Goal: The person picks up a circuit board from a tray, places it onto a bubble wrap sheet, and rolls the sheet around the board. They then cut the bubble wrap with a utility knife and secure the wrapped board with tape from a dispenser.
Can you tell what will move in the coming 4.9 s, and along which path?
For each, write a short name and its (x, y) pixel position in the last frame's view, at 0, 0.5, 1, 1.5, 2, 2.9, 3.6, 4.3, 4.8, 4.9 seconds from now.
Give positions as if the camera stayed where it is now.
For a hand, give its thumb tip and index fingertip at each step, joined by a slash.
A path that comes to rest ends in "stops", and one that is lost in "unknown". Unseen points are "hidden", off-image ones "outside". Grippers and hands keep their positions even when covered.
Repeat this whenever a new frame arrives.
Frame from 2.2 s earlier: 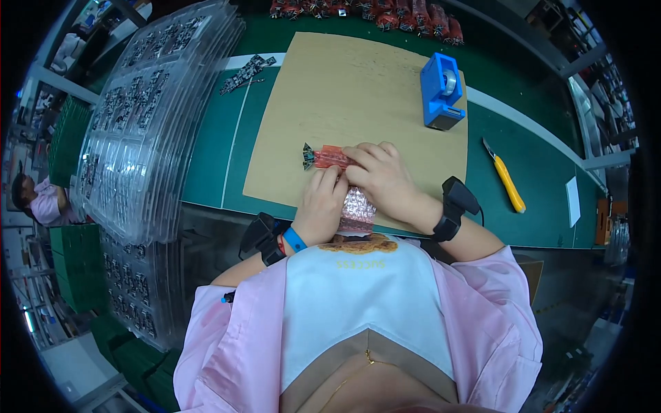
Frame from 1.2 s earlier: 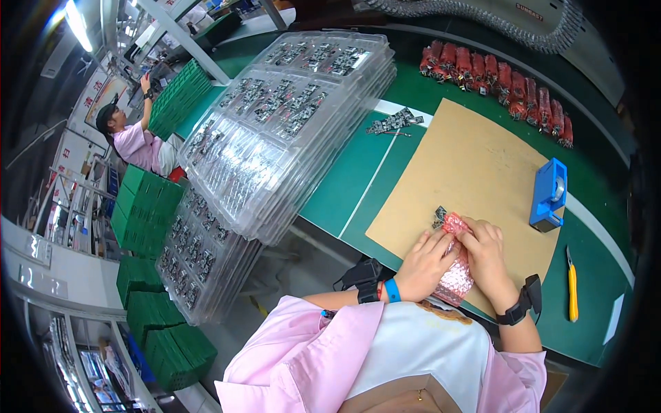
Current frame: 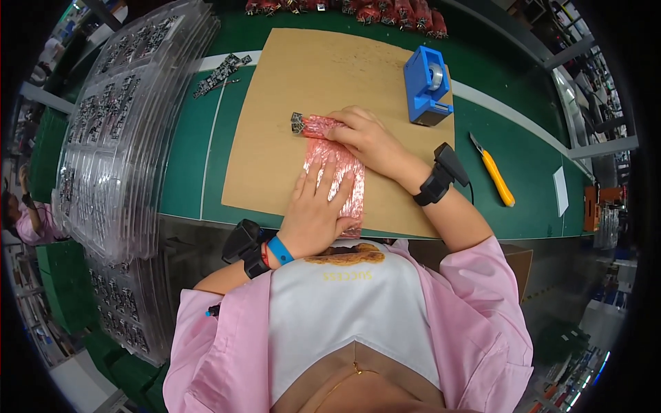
pink bubble wrap roll of circuit boards: (321, 128) (324, 125) (313, 119) (289, 125) (314, 109) (322, 108) (323, 110) (338, 109) (341, 108) (344, 107)
narrow black circuit board: (222, 74) (222, 74) (222, 74) (203, 83) (267, 9) (350, 105) (329, 116) (333, 127) stops
pink bubble wrap strip: (337, 186) (344, 192) (329, 179) (321, 187) (333, 178) (332, 167) (336, 167) (329, 167) (334, 162) (338, 160)
left hand: (349, 221)/(350, 175) (344, 185)/(345, 152) (324, 153)/(334, 124) (311, 160)/(319, 142) (328, 154)/(338, 121) (323, 143)/(334, 112) (326, 148)/(336, 116) (315, 121)/(327, 100) (321, 117)/(326, 103) (323, 117)/(328, 106)
right hand: (340, 142)/(329, 133) (345, 141)/(333, 130) (311, 85)/(291, 55) (191, 77)/(181, 70) outside (358, 105)/(353, 96) (339, 102)/(330, 94) (341, 120)/(341, 101) (349, 121)/(351, 101) (350, 118)/(356, 102)

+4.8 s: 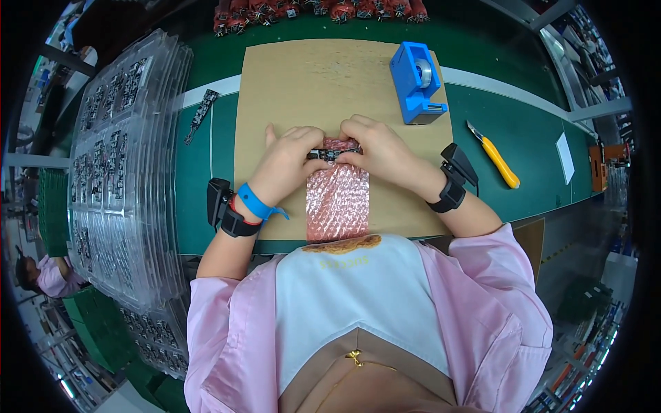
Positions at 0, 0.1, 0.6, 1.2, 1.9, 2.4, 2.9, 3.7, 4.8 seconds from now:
pink bubble wrap roll of circuit boards: (336, 147) (338, 145) (336, 146) (336, 146) (341, 150) (337, 165) (340, 158) (314, 143) (300, 161)
narrow black circuit board: (333, 155) (335, 153) (335, 157) (337, 159) (340, 160) (338, 176) (341, 172) (312, 162) hidden
pink bubble wrap strip: (338, 203) (341, 201) (338, 199) (338, 203) (339, 203) (338, 211) (342, 213) (351, 214) (340, 223)
left hand: (318, 159)/(319, 145) (320, 159)/(322, 147) (318, 160)/(317, 154) (319, 160)/(315, 154) (323, 159)/(326, 144) (317, 170)/(321, 158) (323, 170)/(324, 152) (338, 196)/(336, 176) (324, 213)/(322, 191)
right hand: (346, 159)/(344, 138) (346, 156)/(349, 139) (349, 163)/(359, 156) (354, 165)/(358, 149) (354, 166)/(353, 147) (353, 182)/(342, 166) (356, 175)/(345, 155) (341, 153)/(338, 147) (321, 163)/(318, 157)

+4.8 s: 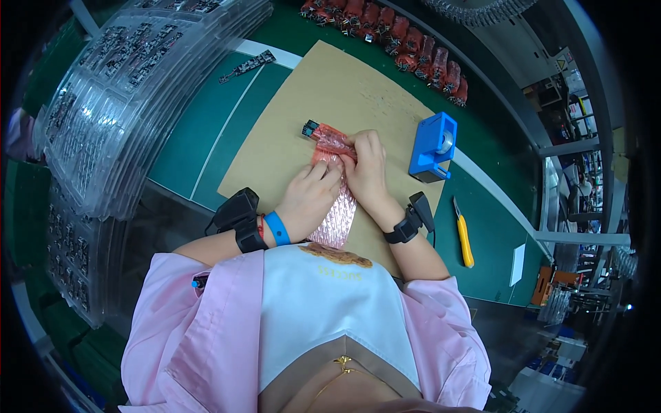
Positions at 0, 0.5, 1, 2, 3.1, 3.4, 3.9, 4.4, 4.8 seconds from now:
pink bubble wrap roll of circuit boards: (333, 140) (331, 146) (330, 148) (338, 140) (349, 134) (339, 133) stops
narrow black circuit board: (249, 65) (249, 65) (256, 65) (315, 50) (386, 140) (350, 139) (345, 142) stops
pink bubble wrap strip: (337, 212) (326, 216) (328, 223) (328, 214) (340, 190) stops
left hand: (328, 195)/(336, 176) (331, 173)/(337, 161) (324, 190)/(333, 176) (330, 171)/(333, 162) (332, 157)/(346, 134) (329, 159)/(343, 135) (328, 164)/(338, 141) (327, 163)/(336, 144) (328, 161)/(336, 138)
right hand: (345, 154)/(350, 146) (344, 161)/(346, 146) (264, 54)/(253, 31) outside (399, 126)/(391, 118) (360, 132)/(360, 124) (355, 130)/(355, 125) (364, 131)/(364, 129) (369, 134)/(368, 134)

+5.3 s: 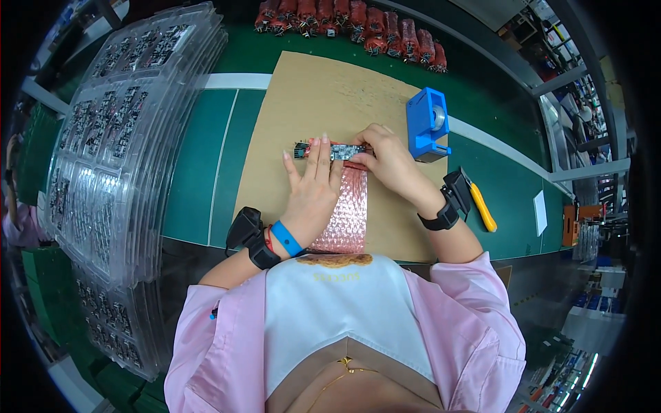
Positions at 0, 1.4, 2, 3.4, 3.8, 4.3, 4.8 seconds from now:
pink bubble wrap roll of circuit boards: (336, 154) (369, 163) (362, 164) (375, 186) (379, 184) (374, 189) (372, 186)
narrow black circuit board: (342, 152) (368, 174) hidden hidden hidden hidden hidden
yellow utility knife: (480, 203) (480, 203) (480, 203) (480, 203) (480, 203) (480, 203) (478, 189)
pink bubble wrap strip: (347, 212) (352, 214) (350, 214) (348, 227) stops
left hand: (327, 184)/(333, 156) (347, 172)/(361, 159) (352, 178)/(358, 156) (352, 193)/(366, 179) (360, 191)/(372, 177) (365, 200)/(369, 179) (359, 194)/(367, 175)
right hand: (357, 155)/(360, 143) (377, 178)/(383, 169) (375, 180)/(379, 169) (375, 198)/(375, 181) (380, 199)/(380, 180) (383, 198)/(383, 184) (483, 201)/(490, 185)

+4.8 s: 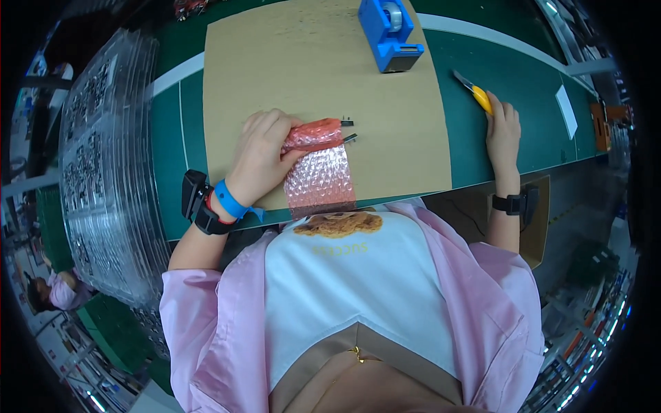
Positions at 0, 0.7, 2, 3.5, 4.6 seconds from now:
pink bubble wrap roll of circuit boards: (313, 135) (302, 120) (312, 116) (336, 243) (299, 95)
yellow utility knife: (481, 98) (322, 154) (458, 115) (510, 142) (510, 142)
left hand: (300, 150)/(299, 125) (295, 134)/(290, 111) (305, 133)/(298, 114) (299, 238)/(272, 261) (265, 130)/(295, 72)
right hand: (489, 113)/(493, 91) (362, 160)/(325, 142) (470, 130)/(452, 111) (318, 220)/(295, 186) (305, 132)/(324, 101)

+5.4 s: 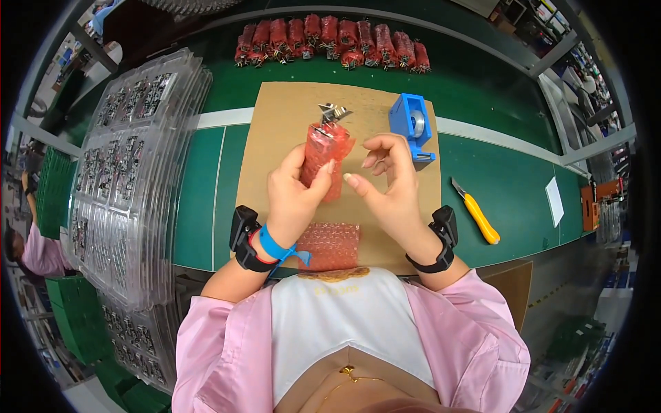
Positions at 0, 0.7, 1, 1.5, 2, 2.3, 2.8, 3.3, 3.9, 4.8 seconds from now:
pink bubble wrap roll of circuit boards: (325, 157) (330, 209) (318, 258) (343, 244) (406, 192) (414, 182) (394, 142) (407, 159) (367, 160) (349, 145)
piece of clear tape: hidden hidden hidden hidden hidden hidden (425, 165) (435, 166) (455, 184) (360, 151)
left hand: (329, 162)/(327, 147) (334, 233)/(345, 211) (319, 267)/(343, 261) (336, 262)/(353, 253) (413, 189)/(421, 191) (418, 176)/(427, 179) (398, 134)/(406, 141) (409, 151)/(416, 156) (373, 157)/(382, 152) (355, 154)/(355, 137)
right hand: (347, 180)/(366, 147) (339, 227)/(317, 183) (335, 266)/(320, 213) (373, 235)/(364, 185) (453, 161)/(443, 163) (442, 169)/(436, 175) (428, 169)/(424, 173) (441, 170)/(440, 171) (457, 186)/(458, 186) (353, 155)/(375, 155)

